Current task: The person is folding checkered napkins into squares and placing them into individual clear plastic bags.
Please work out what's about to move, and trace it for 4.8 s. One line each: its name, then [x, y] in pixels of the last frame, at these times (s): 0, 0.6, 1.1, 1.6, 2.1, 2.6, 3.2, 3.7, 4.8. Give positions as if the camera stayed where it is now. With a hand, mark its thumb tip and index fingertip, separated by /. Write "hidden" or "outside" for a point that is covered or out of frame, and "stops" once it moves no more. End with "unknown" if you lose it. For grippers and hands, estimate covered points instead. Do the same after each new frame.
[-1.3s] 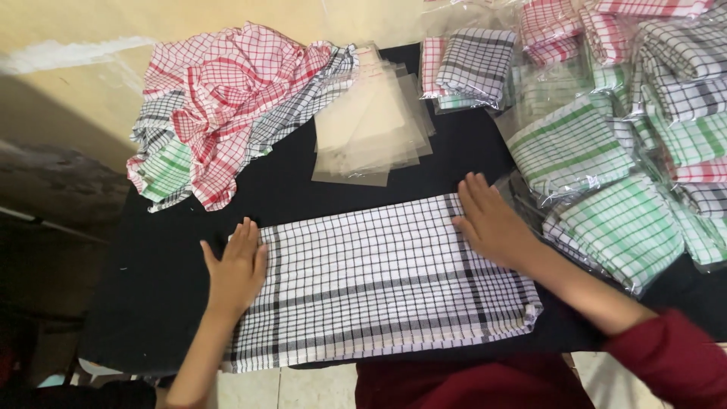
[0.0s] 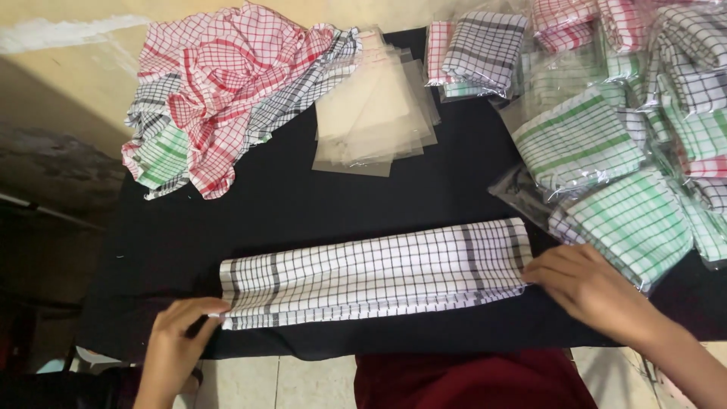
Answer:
white and black checkered napkin: [375, 276] [375, 279] [383, 278] [378, 277] [383, 280] [379, 280] [394, 234] [398, 231] [426, 204]
left hand: [224, 324]/[229, 305] [248, 308]/[248, 291] [395, 284]/[378, 234] [283, 285]/[256, 250] [252, 282]/[236, 254] [236, 297]/[236, 282] [286, 308]/[282, 298] [283, 308]/[285, 307] [337, 262]/[333, 245]
right hand: [540, 288]/[525, 279] [507, 285]/[496, 269] [412, 283]/[409, 236] [476, 264]/[479, 217] [497, 247]/[494, 218] [517, 271]/[505, 235] [491, 114]/[504, 71] [322, 249]/[308, 232] [360, 253]/[358, 212]

